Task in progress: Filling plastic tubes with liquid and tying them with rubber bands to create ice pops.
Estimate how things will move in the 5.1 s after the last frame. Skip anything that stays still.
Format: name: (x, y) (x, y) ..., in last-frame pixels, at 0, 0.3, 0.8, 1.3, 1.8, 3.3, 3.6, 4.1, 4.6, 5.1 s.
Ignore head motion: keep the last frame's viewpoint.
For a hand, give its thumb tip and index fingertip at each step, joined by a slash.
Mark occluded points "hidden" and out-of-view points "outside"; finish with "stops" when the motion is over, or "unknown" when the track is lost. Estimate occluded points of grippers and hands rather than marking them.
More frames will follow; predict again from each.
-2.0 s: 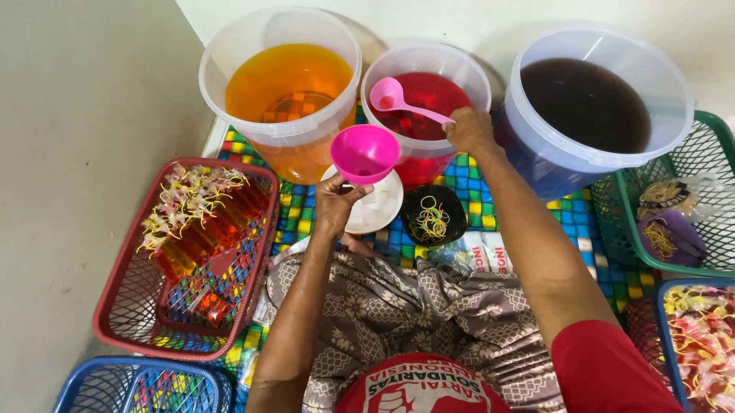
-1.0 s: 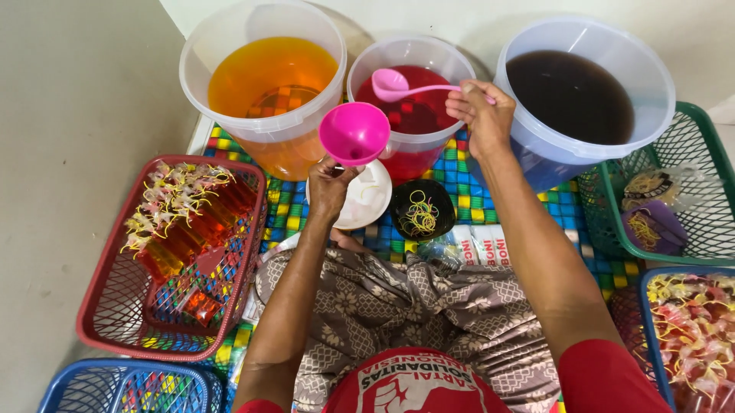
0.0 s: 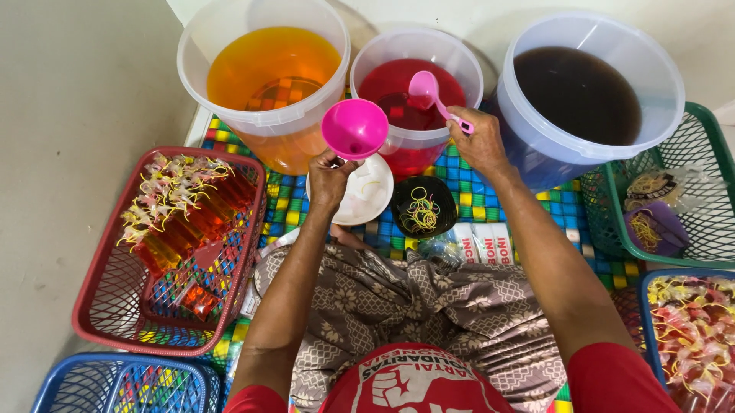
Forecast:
pink plastic ladle: (436, 101) (435, 109) (444, 99) (456, 79) (457, 71) (422, 120) (416, 130) (410, 133) (409, 135) (425, 116)
magenta plastic funnel: (355, 130) (361, 132) (366, 135) (374, 127) (387, 119) (372, 143) (369, 150) (366, 153) (366, 154) (358, 143)
left hand: (365, 162)/(356, 153) (369, 163)/(360, 152) (372, 166)/(365, 152) (377, 160)/(373, 146) (386, 151)/(384, 134) (375, 172)/(369, 160) (370, 178)/(363, 167) (369, 181)/(362, 168) (369, 180)/(363, 168) (363, 176)/(360, 166)
right hand: (449, 122)/(445, 108) (475, 110)/(471, 97) (473, 104)/(470, 94) (518, 74)/(510, 63) (524, 68)/(513, 55) (476, 126)/(468, 117) (469, 142)/(461, 133) (455, 152)/(447, 144) (455, 154)/(447, 148) (494, 126)/(487, 115)

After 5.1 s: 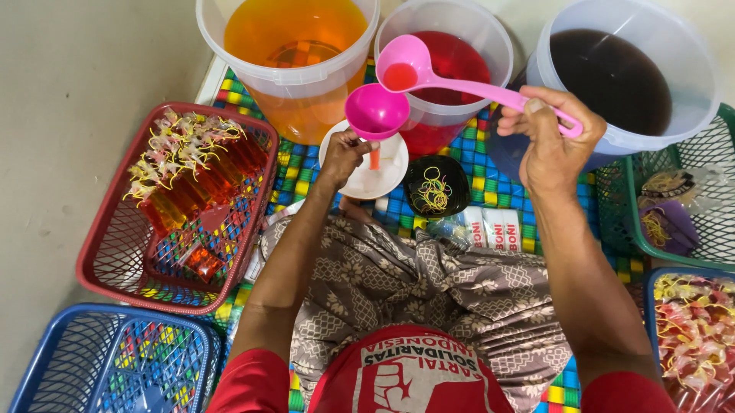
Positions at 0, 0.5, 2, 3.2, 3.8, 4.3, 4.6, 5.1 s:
pink plastic ladle: (457, 85) (451, 89) (462, 87) (436, 74) (424, 65) stops
magenta plastic funnel: (377, 111) (378, 110) (375, 118) (380, 118) (387, 118) (395, 112) stops
left hand: (378, 147)/(376, 135) (379, 143)/(374, 139) (378, 152)/(374, 148) stops
right hand: (534, 101)/(528, 88) (512, 108)/(505, 98) (500, 102)/(504, 93) (492, 101)/(498, 97) (394, 156)/(398, 124) (398, 146)/(404, 135) stops

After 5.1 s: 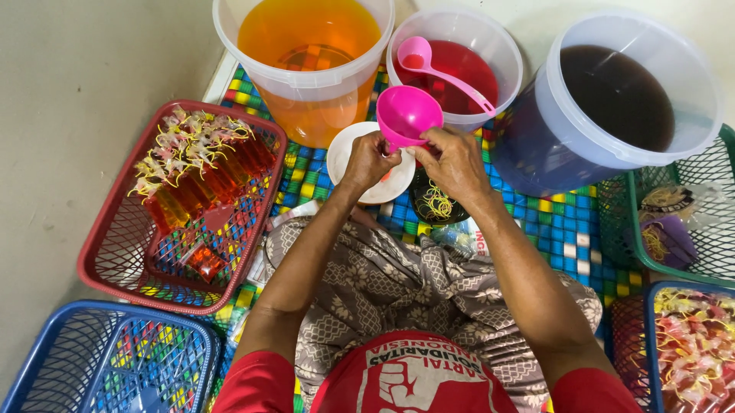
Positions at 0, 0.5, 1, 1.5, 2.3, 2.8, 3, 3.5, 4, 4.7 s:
magenta plastic funnel: (409, 117) (433, 107) (475, 71) (485, 54) (397, 150) (391, 164) stops
clear plastic ice pop tube: (386, 170) (389, 165) (385, 162) (381, 161) (361, 162) (370, 163) (376, 166) (380, 167) (391, 167) (398, 159)
left hand: (396, 154)/(389, 155) (391, 152)/(395, 152) (389, 147)/(394, 147) (384, 146)/(388, 145) (365, 145)/(367, 143) (371, 151)/(376, 147) (377, 152)/(382, 150) (385, 147)/(390, 133) (392, 160)/(390, 144) (393, 153)/(397, 152)
right hand: (409, 149)/(418, 139) (424, 139)/(432, 132) (468, 96)/(469, 102) (464, 88)/(471, 89) (389, 172)/(395, 164) (383, 159)/(380, 146) (386, 154)/(382, 149) (386, 155)/(384, 148) (398, 148)/(393, 145) (401, 150)/(398, 146)

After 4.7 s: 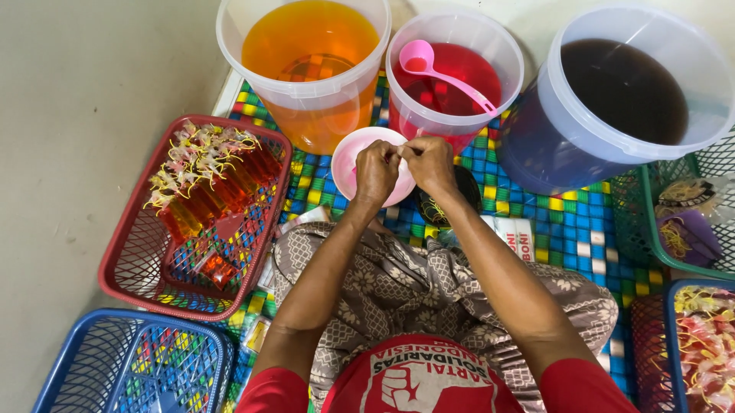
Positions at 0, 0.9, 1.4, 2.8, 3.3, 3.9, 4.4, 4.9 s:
clear plastic ice pop tube: (401, 163) (408, 172) (409, 169) (402, 168) (403, 164) (386, 158) (385, 172) (388, 174)
left hand: (396, 157)/(399, 156) (400, 148)/(402, 148) (394, 144)/(392, 146) (384, 154)/(382, 162) (373, 144)/(372, 152) (345, 145)/(344, 151) (347, 157)/(345, 165) (351, 159)/(351, 166)
right hand: (404, 154)/(401, 150) (396, 172)/(404, 160) (398, 154)/(399, 172) (404, 178)/(406, 162) (418, 177)/(414, 166) (482, 165)/(479, 162) (462, 186)/(460, 183) (453, 186)/(465, 163)

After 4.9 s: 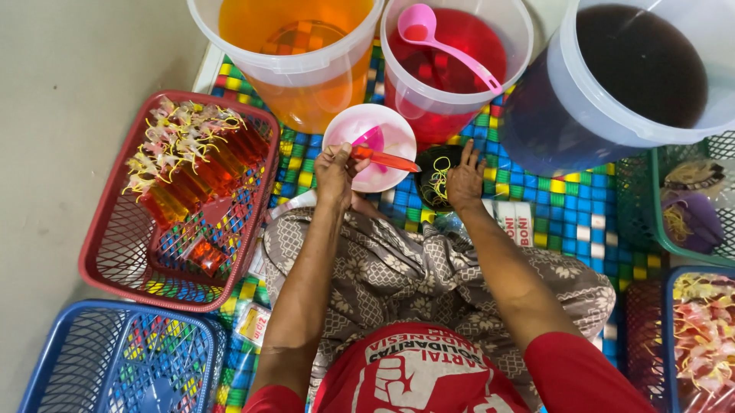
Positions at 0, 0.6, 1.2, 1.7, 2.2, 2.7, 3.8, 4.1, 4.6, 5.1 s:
clear plastic ice pop tube: (385, 159) (387, 160) (398, 165) (405, 171) (430, 185) (431, 190) (426, 198) (424, 195) (408, 175) (438, 171)
yellow rubber band: hidden (465, 161) (470, 158) (458, 152) (410, 157) (409, 163) (406, 169) (406, 171) (402, 183) (414, 173)
left hand: (346, 144)/(346, 151) (347, 144)/(348, 149) (362, 146)/(361, 153) (372, 150)/(371, 156) (403, 163)/(404, 167) (403, 163)/(404, 169) (403, 167)/(403, 170) (402, 168)/(402, 168) (400, 160)/(398, 162) (403, 161)/(401, 161)
right hand: (452, 170)/(465, 146) (468, 161)/(469, 161) (470, 160)/(472, 152) (459, 148)/(457, 143) (415, 153)/(409, 139) (418, 165)/(410, 150) (417, 169)/(414, 171) (415, 170)/(415, 171) (412, 188)/(411, 190) (432, 177)/(433, 175)

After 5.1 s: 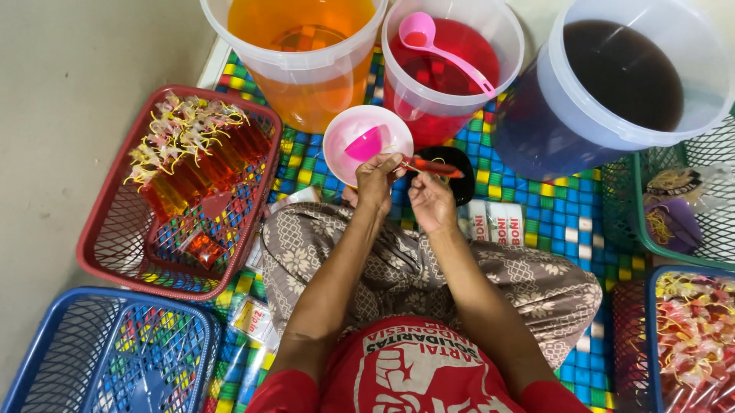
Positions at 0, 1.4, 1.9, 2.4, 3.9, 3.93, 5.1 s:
clear plastic ice pop tube: (432, 168) (415, 130) (442, 109) (423, 149) (437, 156) (439, 155) (411, 152)
yellow rubber band: (409, 169) (416, 131) (420, 130) (401, 132) (404, 146) (406, 147) (400, 139)
left hand: (398, 157)/(396, 157) (393, 121)/(392, 124) (397, 121)/(397, 124) (392, 128)/(390, 129) (399, 127)/(397, 129) (399, 127)/(397, 130) (394, 120)/(393, 127)
right hand: (426, 173)/(427, 171) (432, 135)/(431, 132) (440, 132)/(438, 130) (419, 165)/(413, 159) (442, 153)/(427, 148) (443, 151)/(430, 147) (423, 133)/(422, 135)

